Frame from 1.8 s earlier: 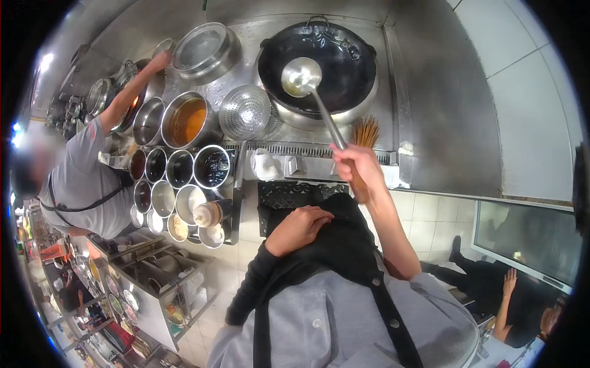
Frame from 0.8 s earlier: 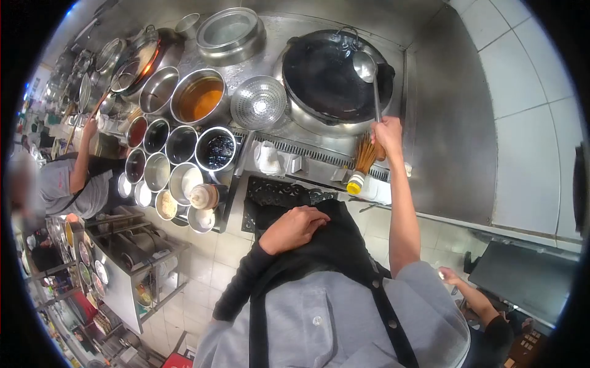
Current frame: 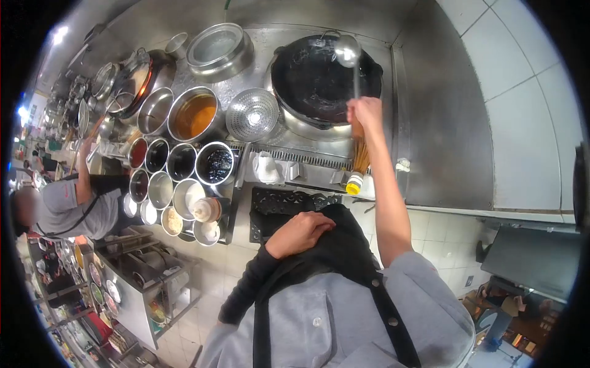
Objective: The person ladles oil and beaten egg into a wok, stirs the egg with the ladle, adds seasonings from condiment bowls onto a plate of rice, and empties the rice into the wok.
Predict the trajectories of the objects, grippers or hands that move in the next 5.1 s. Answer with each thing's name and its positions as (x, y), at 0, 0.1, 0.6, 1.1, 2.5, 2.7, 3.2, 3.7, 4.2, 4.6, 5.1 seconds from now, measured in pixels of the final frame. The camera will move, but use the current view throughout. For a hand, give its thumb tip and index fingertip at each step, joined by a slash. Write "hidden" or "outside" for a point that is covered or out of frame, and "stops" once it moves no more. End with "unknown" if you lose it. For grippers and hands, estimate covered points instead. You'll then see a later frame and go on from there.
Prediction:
long steel ladle with wooden handle: (356, 83) (368, 89) (341, 111) (383, 121) (361, 126) (367, 131) (378, 149) (374, 130) (375, 115) (377, 127) (268, 160)
left hand: (327, 227)/(332, 224) (326, 225)/(331, 224) (337, 228)/(341, 226) (324, 227)/(329, 224) (307, 260)/(300, 260) (298, 276)/(290, 279) (300, 303)/(294, 305) (315, 276)/(309, 276) (330, 263)/(323, 267) (323, 263)/(320, 268) (287, 293)/(285, 301)
right hand: (352, 103)/(351, 107) (366, 116)/(364, 120) (344, 133)/(343, 135) (389, 163)/(389, 164) (360, 175)/(364, 173) (363, 180)/(367, 178) (376, 194)/(378, 196) (374, 176)/(377, 176) (382, 169)/(384, 168) (374, 165)/(378, 166) (307, 220)/(314, 227)

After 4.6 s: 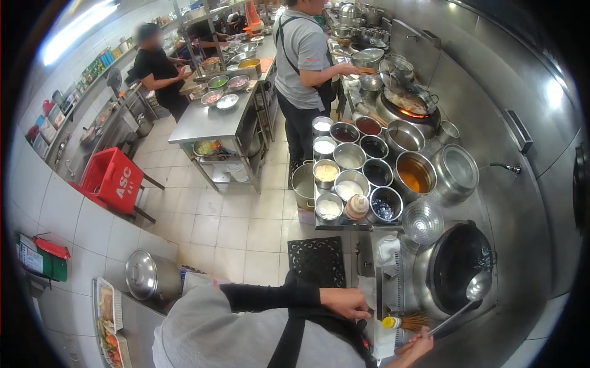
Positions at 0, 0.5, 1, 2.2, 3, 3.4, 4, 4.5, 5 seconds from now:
long steel ladle with wooden handle: (454, 316) (442, 253) (259, 157) (218, 64) (235, 58) (232, 57) (229, 55) stops
left hand: (368, 317)/(355, 316) (333, 295)/(313, 294) (230, 220)/(220, 230) (209, 108)/(202, 116) (200, 87)/(198, 95) stops
right hand: (425, 328)/(425, 330) (402, 293)/(401, 299) (258, 182)/(260, 187) (214, 76)/(217, 76) (235, 63)/(239, 64) (232, 61)/(232, 61) (230, 58)/(231, 58) stops

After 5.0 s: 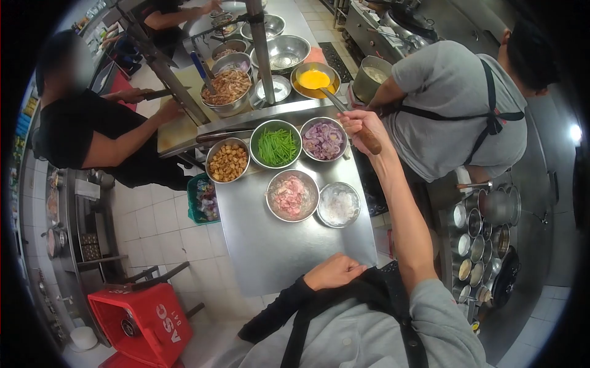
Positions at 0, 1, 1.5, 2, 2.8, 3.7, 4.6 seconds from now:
long steel ladle with wooden handle: (336, 103) (362, 132) (450, 301) (458, 359) (503, 340) (512, 315) (506, 307)
left hand: (366, 267)/(344, 273) (376, 282)/(354, 287) (401, 329)/(405, 326) outside (473, 350)/(471, 343) (450, 319)/(450, 317) (439, 318)/(436, 321)
right hand: (347, 112)/(345, 114) (363, 147)/(361, 150) (427, 308)/(420, 305) outside (495, 348)/(495, 344) (500, 326)/(503, 320) (494, 318)/(498, 314)

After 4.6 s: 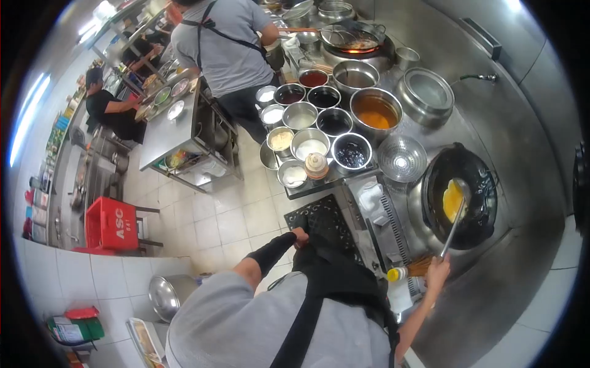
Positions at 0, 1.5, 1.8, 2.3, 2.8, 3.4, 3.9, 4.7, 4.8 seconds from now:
long steel ladle with wooden handle: (454, 228) (464, 237) (465, 229) (445, 241) (250, 126) stops
left hand: (307, 240)/(302, 243) (307, 244)/(301, 244) (310, 244)/(303, 244) (307, 249)/(303, 247) (292, 253)/(291, 250) (240, 198)/(244, 201) (207, 217)/(208, 215) (161, 194)/(163, 195) (167, 192)/(167, 195)
right hand: (436, 260)/(447, 251) (432, 275)/(441, 269) (432, 258)/(445, 254) (418, 287)/(420, 288) (398, 215)/(403, 202) (189, 230)/(188, 226) (160, 237)/(162, 238) (128, 178)/(125, 175) (121, 173)/(118, 169)

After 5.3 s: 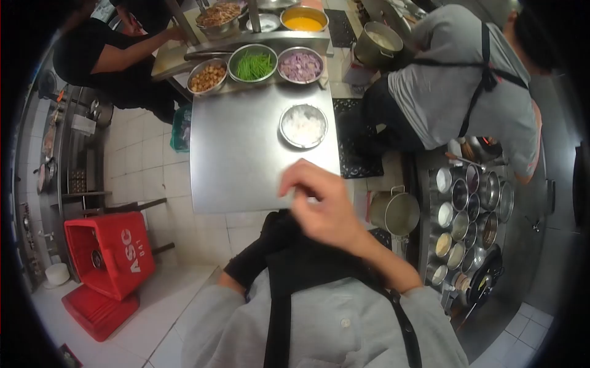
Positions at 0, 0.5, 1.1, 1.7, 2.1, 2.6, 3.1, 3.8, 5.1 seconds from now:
small metal seasoning spoon: hidden hidden hidden (437, 279) (448, 284) (442, 288) hidden hidden (449, 282)
left hand: (322, 220)/(323, 221) (323, 209)/(322, 213) (368, 273)/(365, 270) (387, 289)/(384, 286) (387, 276)/(385, 272) (384, 266)/(383, 263) (330, 181)/(335, 171) (300, 7)/outside (419, 281)/(416, 279)
right hand: (303, 194)/(289, 192) (356, 207)/(354, 204) (437, 283)/(434, 286) (446, 281)/(441, 283) (453, 286)/(451, 285) (445, 292)/(444, 291) (452, 287)/(448, 285) (456, 282)/(453, 283) (451, 288)/(448, 286)

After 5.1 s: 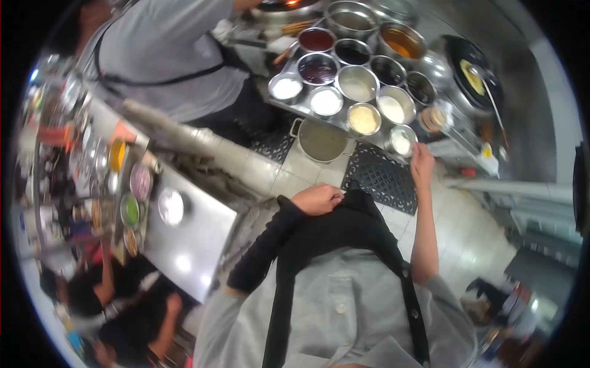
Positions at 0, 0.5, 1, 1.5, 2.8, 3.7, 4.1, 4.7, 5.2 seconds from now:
small metal seasoning spoon: (407, 141) (421, 131) (382, 118) (372, 120) (371, 116) (367, 117) stops
left hand: (340, 200)/(342, 198) (408, 189)/(407, 191) unknown
right hand: (416, 144)/(414, 144) (431, 140)/(428, 140) (391, 114)/(386, 117) (385, 113)/(380, 116) (388, 110)/(380, 114) (383, 112)/(377, 114) (383, 115)/(378, 114) stops

